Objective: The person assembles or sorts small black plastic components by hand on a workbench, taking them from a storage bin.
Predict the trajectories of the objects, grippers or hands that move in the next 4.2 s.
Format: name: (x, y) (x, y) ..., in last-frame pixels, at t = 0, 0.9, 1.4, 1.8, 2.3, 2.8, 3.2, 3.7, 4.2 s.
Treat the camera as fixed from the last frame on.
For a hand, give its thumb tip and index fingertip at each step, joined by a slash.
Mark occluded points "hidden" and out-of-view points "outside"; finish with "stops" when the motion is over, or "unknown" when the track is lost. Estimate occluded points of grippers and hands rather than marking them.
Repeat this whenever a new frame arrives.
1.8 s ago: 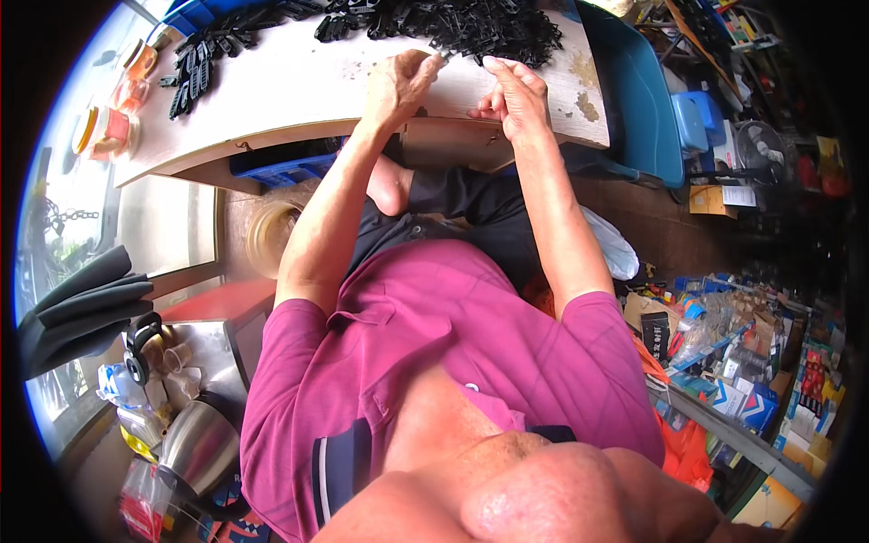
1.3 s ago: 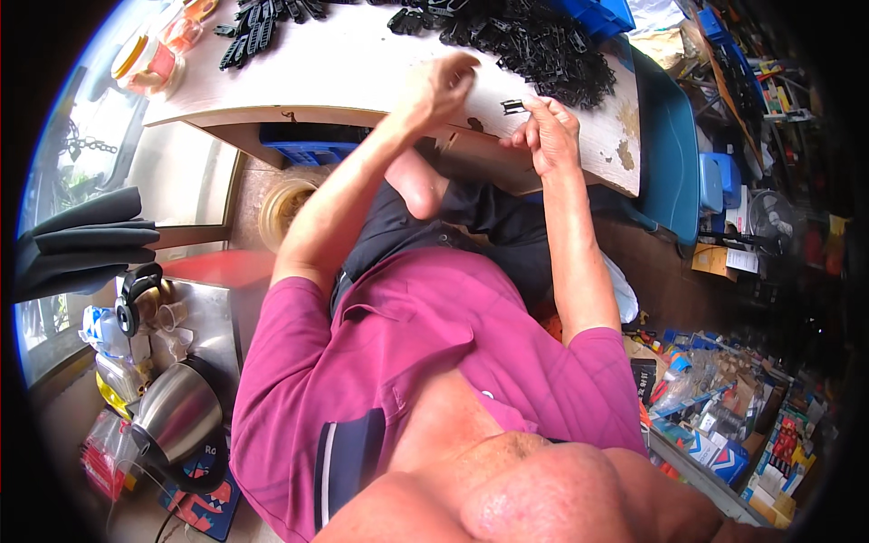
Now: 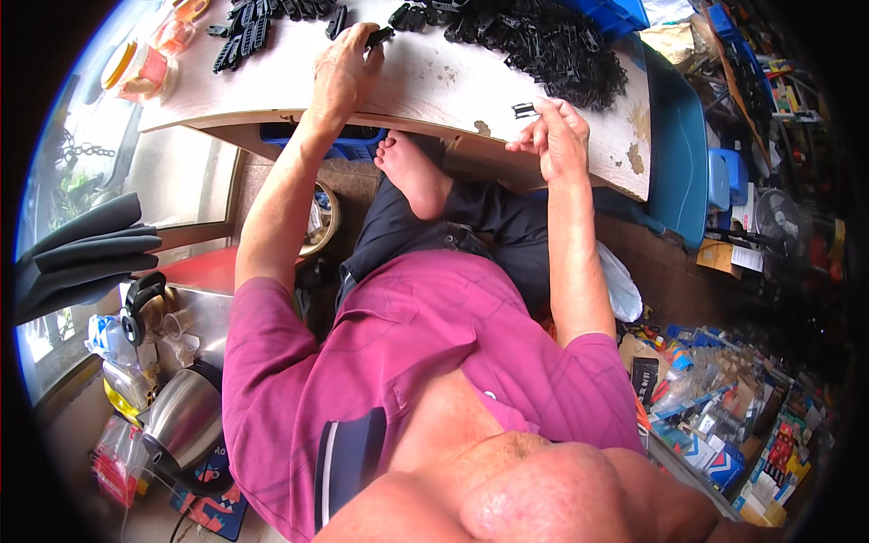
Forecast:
black plastic buckle body: (376, 38) (475, 94) (475, 95) (461, 94) (418, 71) stops
small black pronged clip: (524, 110) (501, 93) hidden hidden hidden hidden hidden hidden hidden
left hand: (380, 47)/(378, 28) (482, 104)/(479, 85) (489, 102)/(486, 84) (470, 87)/(470, 87) (429, 77)/(419, 64) (434, 76)/(422, 63) stops
right hand: (539, 100)/(536, 108) (516, 85)/(516, 93) (503, 89)/(507, 98) (492, 84)/(501, 92) (502, 54)/(506, 58) (502, 38)/(506, 45) stops

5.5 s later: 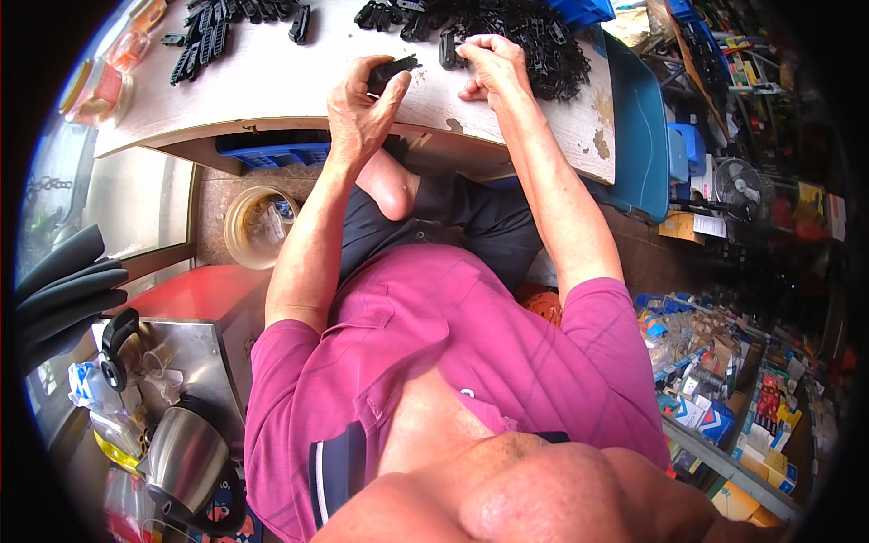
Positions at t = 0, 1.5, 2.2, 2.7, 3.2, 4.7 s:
black plastic buckle body: (391, 69) (394, 71) (379, 58) (370, 60) stops
black plastic slotted lever: (448, 52) (454, 51) (449, 53) (456, 68) (458, 63) (442, 84)
left hand: (408, 76)/(391, 61) (409, 78)/(393, 63) (384, 64)/(370, 42) (451, 79)/(453, 52) (442, 68)/(442, 54) (451, 94)/(440, 73)
right hand: (459, 46)/(467, 47) (467, 43)/(477, 37) (459, 50)/(464, 52) (459, 57)/(462, 66) (474, 51)/(472, 64) (456, 75)/(456, 85)

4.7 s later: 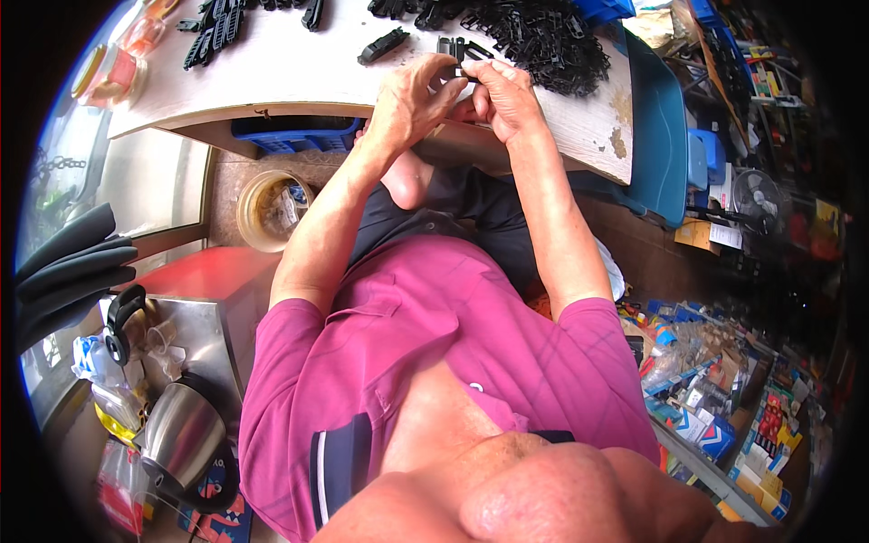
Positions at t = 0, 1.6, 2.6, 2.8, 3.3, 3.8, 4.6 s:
black plastic buckle body: (383, 46) (438, 84) (463, 96) (482, 105) (630, 116) hidden hidden
left hand: (464, 84)/(453, 62) (454, 92)/(447, 75) (450, 88)/(449, 90) (471, 98)/(472, 101) (523, 76)/(522, 57) (520, 77)/(522, 61) (305, 21)/(298, 3)
right hand: (469, 65)/(469, 75) (472, 57)/(480, 76) (477, 79)/(470, 102) (496, 93)/(486, 108) (649, 128)/(629, 135) (590, 103)/(581, 108) (548, 101)/(544, 108)

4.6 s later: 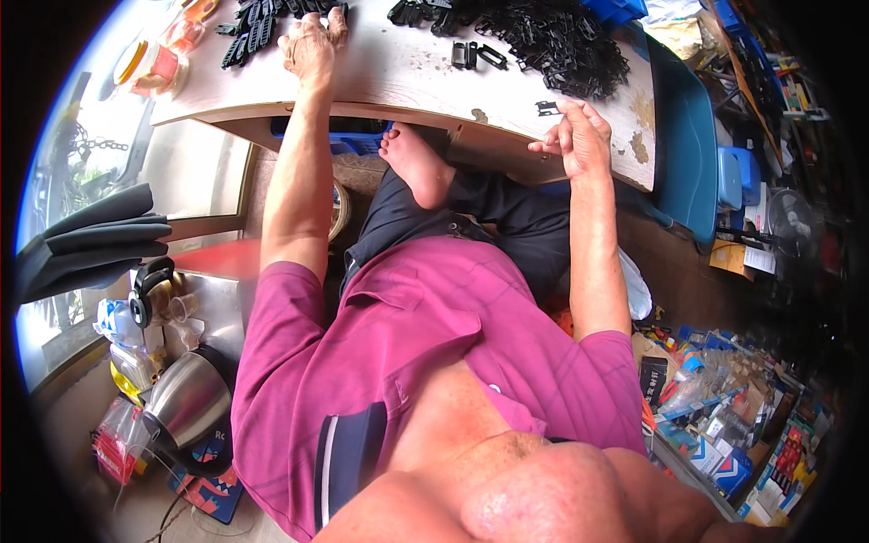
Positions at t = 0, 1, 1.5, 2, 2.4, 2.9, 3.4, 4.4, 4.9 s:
black plastic buckle body: (338, 16) (445, 77) (483, 101) (465, 103) (424, 74) (427, 75) (430, 65) (458, 99) (464, 106)
small black pronged clip: (547, 107) (520, 79) (502, 99) hidden hidden hidden hidden hidden hidden
black plastic slotted lever: (492, 57) (492, 57) (492, 57) (492, 57) (492, 57) (487, 48) (483, 50) (479, 77) (481, 90)
left hand: (323, 30)/(316, 14) (450, 88)/(442, 72) (487, 112)/(487, 94) (473, 98)/(474, 94) (436, 79)/(427, 67) (436, 80)/(428, 68) (438, 68)/(433, 61) (463, 106)/(463, 92) (470, 114)/(471, 107)
right hand: (558, 99)/(555, 106) (535, 74)/(535, 83) (512, 88)/(513, 98) (495, 91)/(499, 99) (480, 66)/(497, 59) (483, 56)/(500, 51) (490, 61)/(491, 68) (493, 83)/(491, 75) (491, 93)/(489, 84)

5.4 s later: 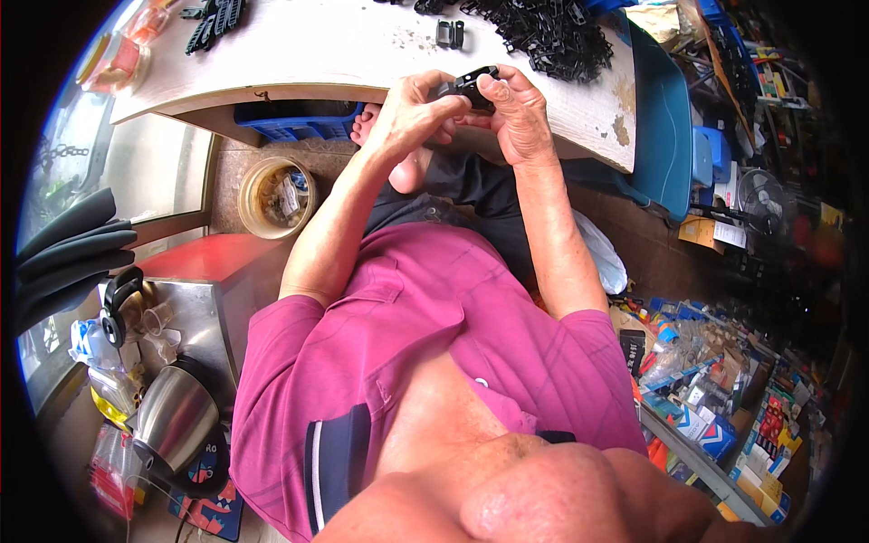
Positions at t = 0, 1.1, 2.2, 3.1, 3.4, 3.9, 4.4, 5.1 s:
black plastic buckle body: (462, 90) (467, 89) (656, 114) hidden hidden hidden hidden hidden
small black pronged clip: hidden hidden hidden hidden (525, 68) (532, 77) (528, 82) (527, 85)
left hand: (465, 102)/(466, 96) (456, 78)/(458, 82) (512, 47)/(516, 27) (520, 54)/(512, 33) (522, 65)/(528, 55) (526, 69)/(518, 72) outside outside
right hand: (486, 79)/(481, 71) (485, 81)/(472, 96) (640, 109)/(624, 112) (535, 73)/(531, 71) (525, 79)/(523, 69) (544, 78)/(540, 80) (545, 82)/(544, 87) (544, 84)/(542, 91)

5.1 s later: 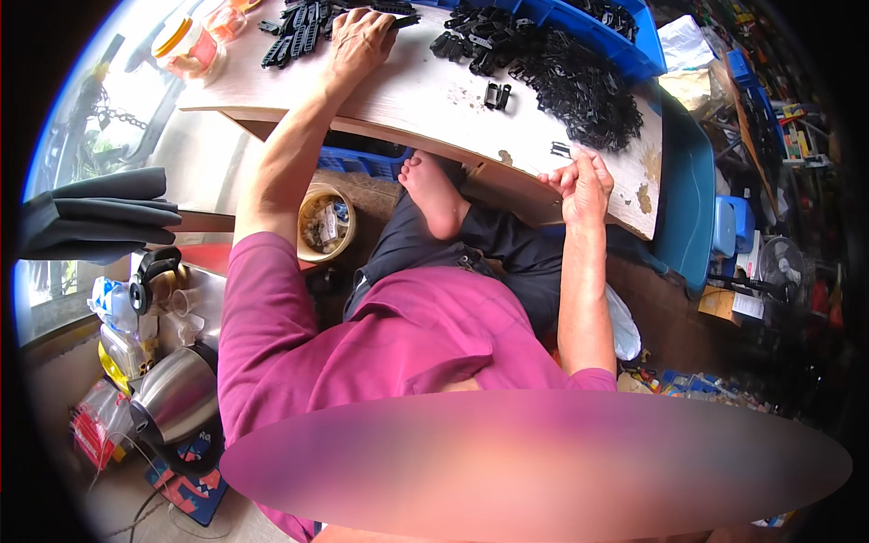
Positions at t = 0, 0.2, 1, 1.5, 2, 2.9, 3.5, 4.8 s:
black plastic buckle body: (399, 22) (406, 28) (507, 127) (507, 131) (453, 92) (490, 95) (474, 96) (486, 137)
small black pronged clip: (561, 149) (561, 148) (530, 129) hidden hidden hidden hidden hidden
black plastic slotted lever: (504, 98) (504, 98) (504, 98) (504, 98) (504, 98) (499, 107) (495, 114) (498, 146)
left hand: (393, 30)/(389, 21) (411, 44)/(406, 31) (507, 138)/(510, 120) (512, 140)/(514, 122) (455, 91)/(452, 83) (498, 102)/(494, 88) (486, 101)/(479, 88) (481, 142)/(483, 138)
right hand: (576, 149)/(574, 155) (576, 149)/(574, 155) (546, 128)/(545, 133) (531, 131)/(532, 138) (524, 104)/(529, 116) (494, 125)/(498, 132) (507, 118)/(502, 126) (502, 133)/(503, 134)

